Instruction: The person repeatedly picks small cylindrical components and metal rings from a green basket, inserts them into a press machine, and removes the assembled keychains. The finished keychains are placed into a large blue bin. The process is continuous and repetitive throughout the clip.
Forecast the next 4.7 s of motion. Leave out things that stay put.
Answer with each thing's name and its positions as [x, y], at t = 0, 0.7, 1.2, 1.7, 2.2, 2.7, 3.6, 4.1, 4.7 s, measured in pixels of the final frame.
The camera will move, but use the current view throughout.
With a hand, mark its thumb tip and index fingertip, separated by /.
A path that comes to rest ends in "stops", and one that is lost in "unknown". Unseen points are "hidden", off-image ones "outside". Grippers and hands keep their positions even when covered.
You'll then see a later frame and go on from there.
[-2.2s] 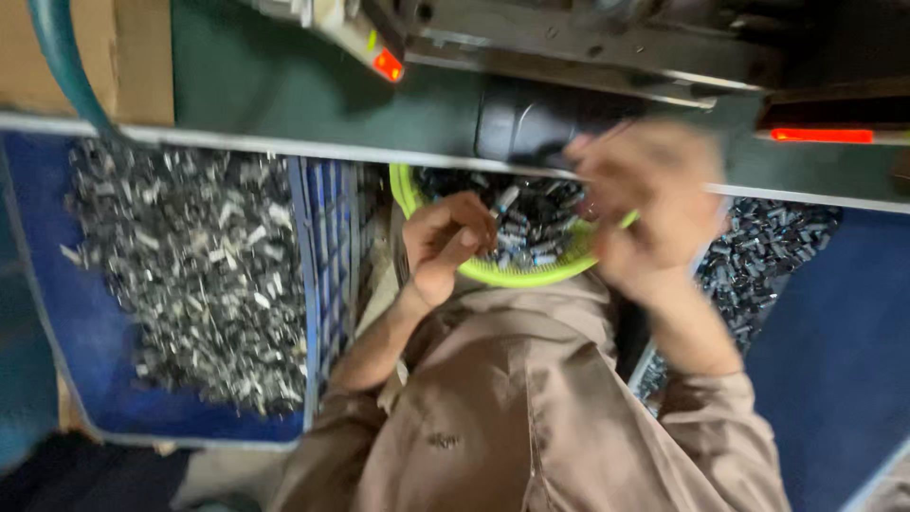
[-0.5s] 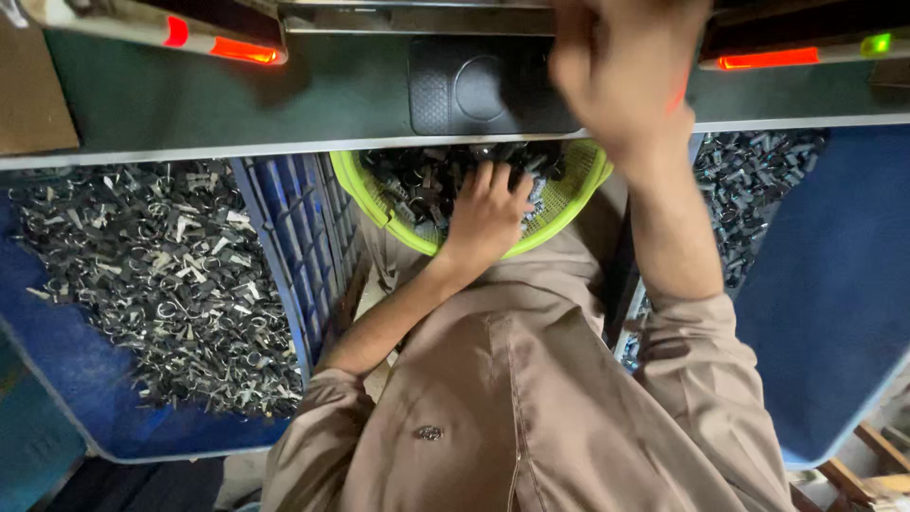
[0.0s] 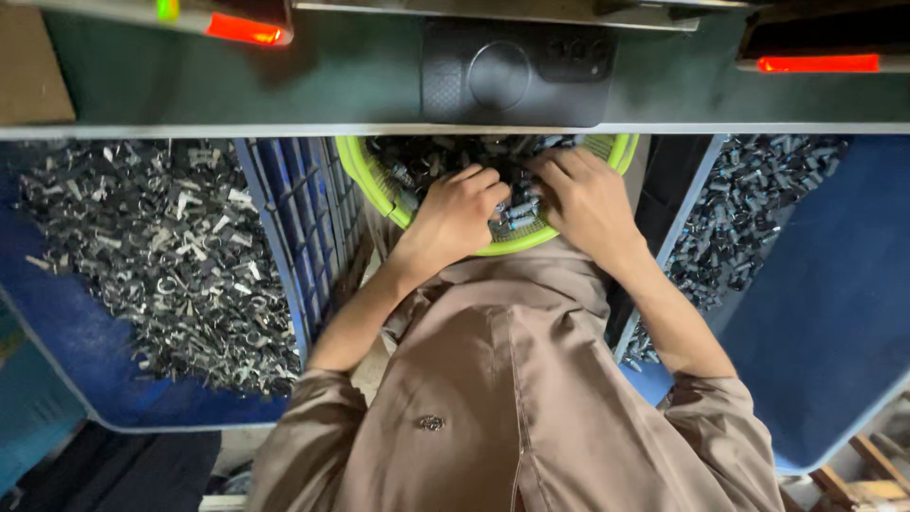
grey-blue cylindrical component: hidden [530, 215] [548, 193] hidden hidden hidden hidden hidden hidden
grey-blue cylindrical component: hidden hidden hidden hidden [483, 195] [513, 195] hidden hidden hidden
black tab with metal ring: hidden hidden hidden hidden [447, 210] [463, 225] hidden hidden hidden
grey-blue cylindrical component: hidden hidden hidden hidden hidden hidden hidden [720, 159] [562, 211]
left hand: [490, 212]/[499, 202] [506, 226]/[500, 209] [467, 209]/[464, 207] [486, 224]/[476, 216] [471, 211]/[457, 185] [492, 213]/[486, 202] [491, 211]/[492, 184] [499, 163]/[500, 156] [503, 230]/[496, 216]
right hand: [541, 194]/[534, 169] [539, 207]/[552, 204] [538, 184]/[562, 169] outside [504, 190]/[515, 193] [511, 212]/[548, 183] [529, 179]/[548, 175] [745, 150]/[744, 159] [547, 223]/[557, 185]

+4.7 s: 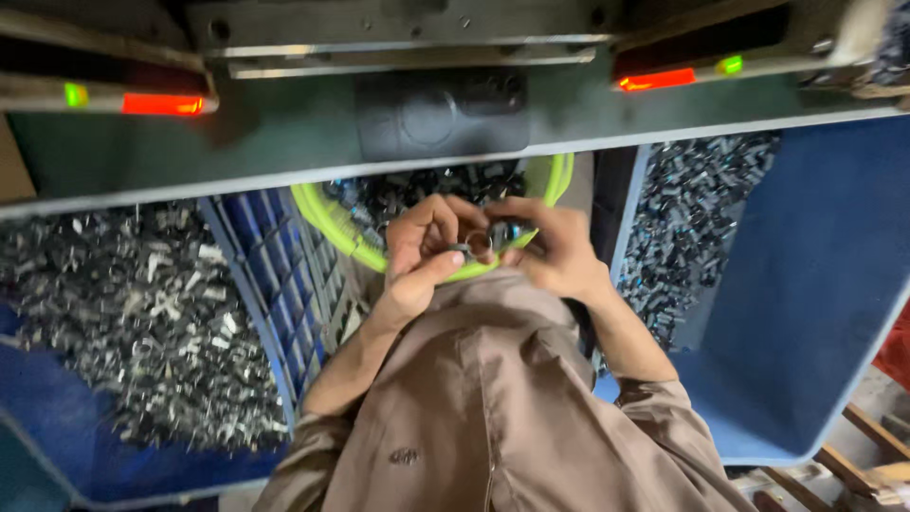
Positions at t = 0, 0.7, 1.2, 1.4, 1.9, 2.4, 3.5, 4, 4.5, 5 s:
grey-blue cylindrical component: [512, 232] [494, 220] hidden hidden hidden hidden hidden hidden hidden hidden
grey-blue cylindrical component: hidden hidden hidden hidden [421, 250] [420, 230] hidden hidden hidden hidden
left hand: [457, 256]/[448, 243] [454, 257]/[467, 245] [407, 246]/[415, 245] [392, 248]/[411, 255] [408, 250]/[396, 237] [398, 242]/[395, 233] [419, 255]/[433, 238] [451, 259]/[458, 244] [434, 241]/[434, 218] [435, 238]/[438, 234]
right hand: [500, 244]/[504, 208] [483, 224]/[505, 210] [404, 19]/outside [396, 49]/outside [426, 248]/[424, 233] [419, 238]/[436, 224] [428, 57]/outside [486, 243]/[483, 219] [481, 233]/[468, 215] [440, 226]/[454, 207]

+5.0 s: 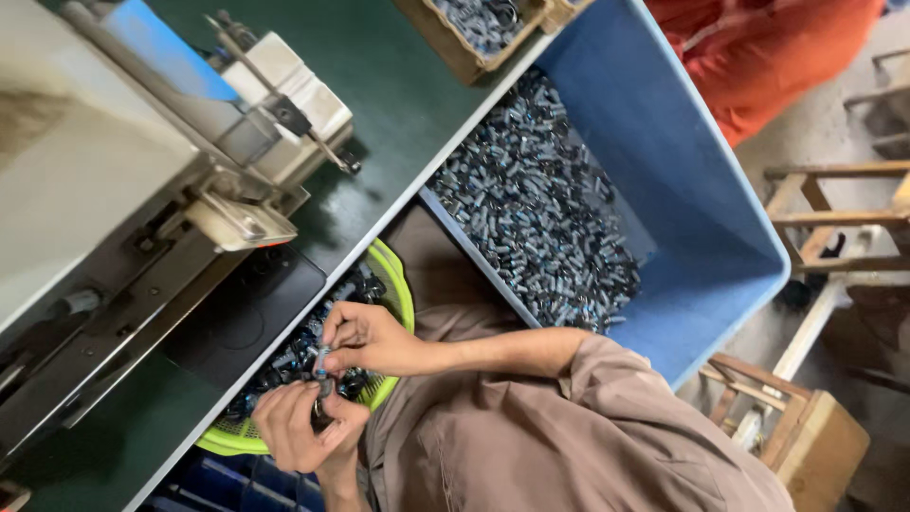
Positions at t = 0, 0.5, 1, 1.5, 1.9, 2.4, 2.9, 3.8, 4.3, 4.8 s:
grey-blue cylindrical component: [321, 361] [282, 348] hidden hidden hidden hidden hidden hidden hidden hidden
grey-blue cylindrical component: hidden hidden hidden hidden [305, 392] [311, 359] hidden hidden hidden hidden
grey-blue cylindrical component: hidden hidden hidden hidden hidden hidden hidden [312, 404] [334, 365] [322, 313]
left hand: [316, 385]/[314, 382] [301, 391]/[299, 385] [330, 400]/[320, 401] [314, 395]/[292, 392] [314, 393]/[294, 398] [272, 461]/[247, 448] [363, 376]/[341, 364] [310, 399]/[284, 387] [315, 394]/[300, 389] [252, 442]/[224, 449]
right hand: [327, 365]/[326, 342] [290, 354]/[301, 338] [140, 307]/[96, 301] [308, 392]/[276, 372] [306, 391]/[299, 378] [309, 370]/[312, 345] [135, 292]/[79, 288] [336, 380]/[299, 393] [329, 366]/[322, 361] [328, 321]/[318, 301]

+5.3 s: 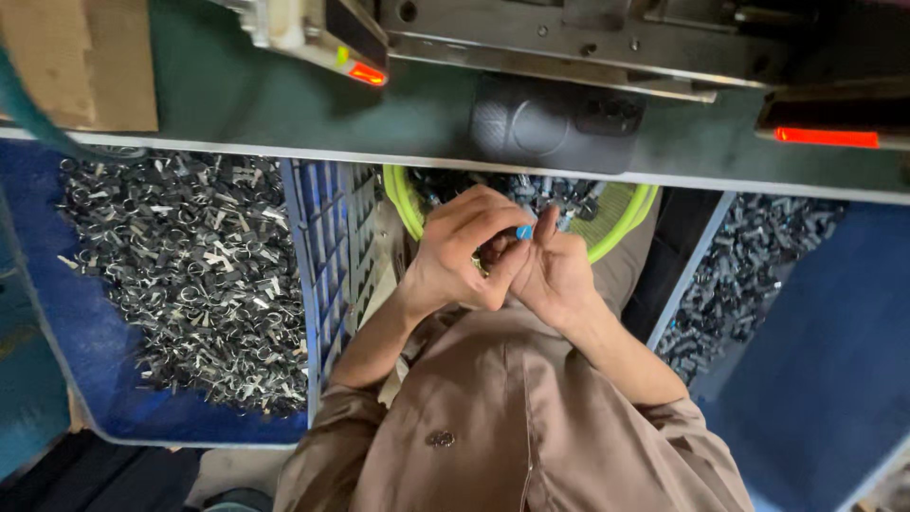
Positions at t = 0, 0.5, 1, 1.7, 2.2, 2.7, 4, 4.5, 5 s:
grey-blue cylindrical component: hidden hidden hidden [534, 240] [582, 200] outside hidden hidden hidden
left hand: [525, 241]/[528, 214] [490, 226]/[492, 210] [546, 217]/[556, 204] [531, 245]/[523, 233] [498, 245]/[495, 236] [474, 242]/[486, 249] [497, 251]/[494, 240] [535, 229]/[537, 219] [533, 238]/[546, 224]
right hand: [535, 223]/[513, 226] [633, 64]/[646, 83] [639, 108]/[610, 105] [552, 241]/[558, 235] [587, 189]/[617, 190] [639, 19]/[618, 11] [615, 98]/[652, 75] [612, 42]/[604, 16] [563, 256]/[566, 231]

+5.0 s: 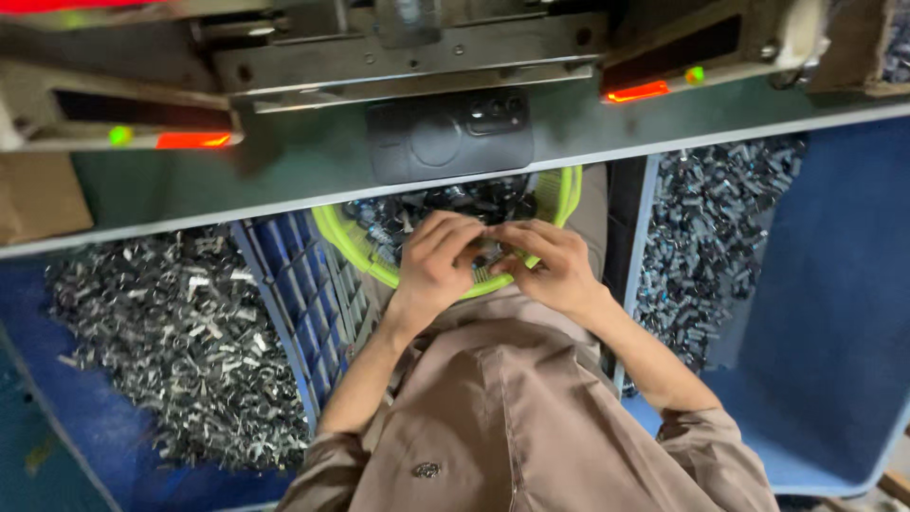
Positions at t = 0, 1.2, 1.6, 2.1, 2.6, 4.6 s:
grey-blue cylindrical component: hidden [520, 174] outside outside outside hidden
left hand: [473, 243]/[478, 227] [422, 263]/[425, 256] [420, 259]/[446, 260] [406, 257]/[414, 252] [447, 232]/[451, 229] unknown
right hand: [504, 254]/[496, 229] [524, 164]/[544, 163] outside [452, 232]/[454, 202] [490, 211]/[510, 194] [453, 271]/[443, 271]

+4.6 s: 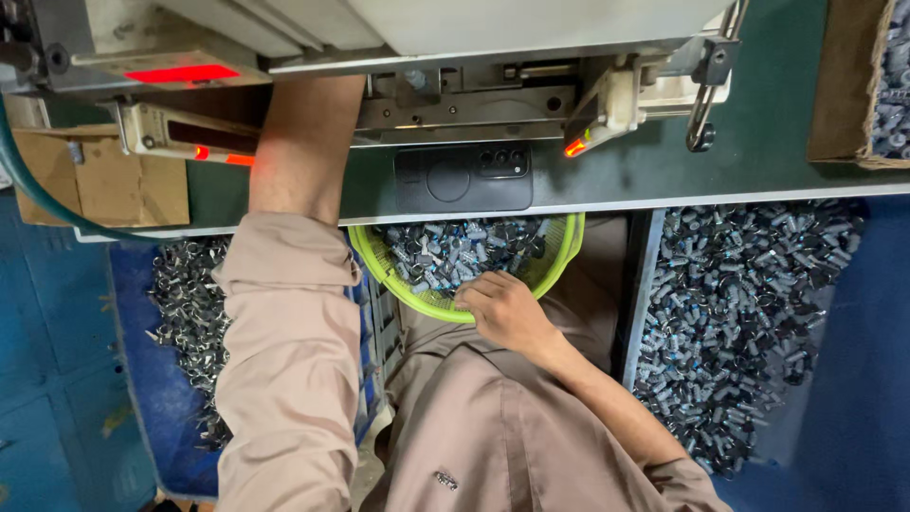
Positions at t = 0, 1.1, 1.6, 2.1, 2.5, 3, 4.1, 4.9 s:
grey-blue cylindrical component: hidden hidden hidden [679, 166] [652, 224] [662, 258] hidden hidden
right hand: [469, 303]/[459, 301] outside [599, 43]/[597, 1] [729, 35]/[705, 14] [648, 214]/[680, 203] [653, 256]/[730, 258] unknown

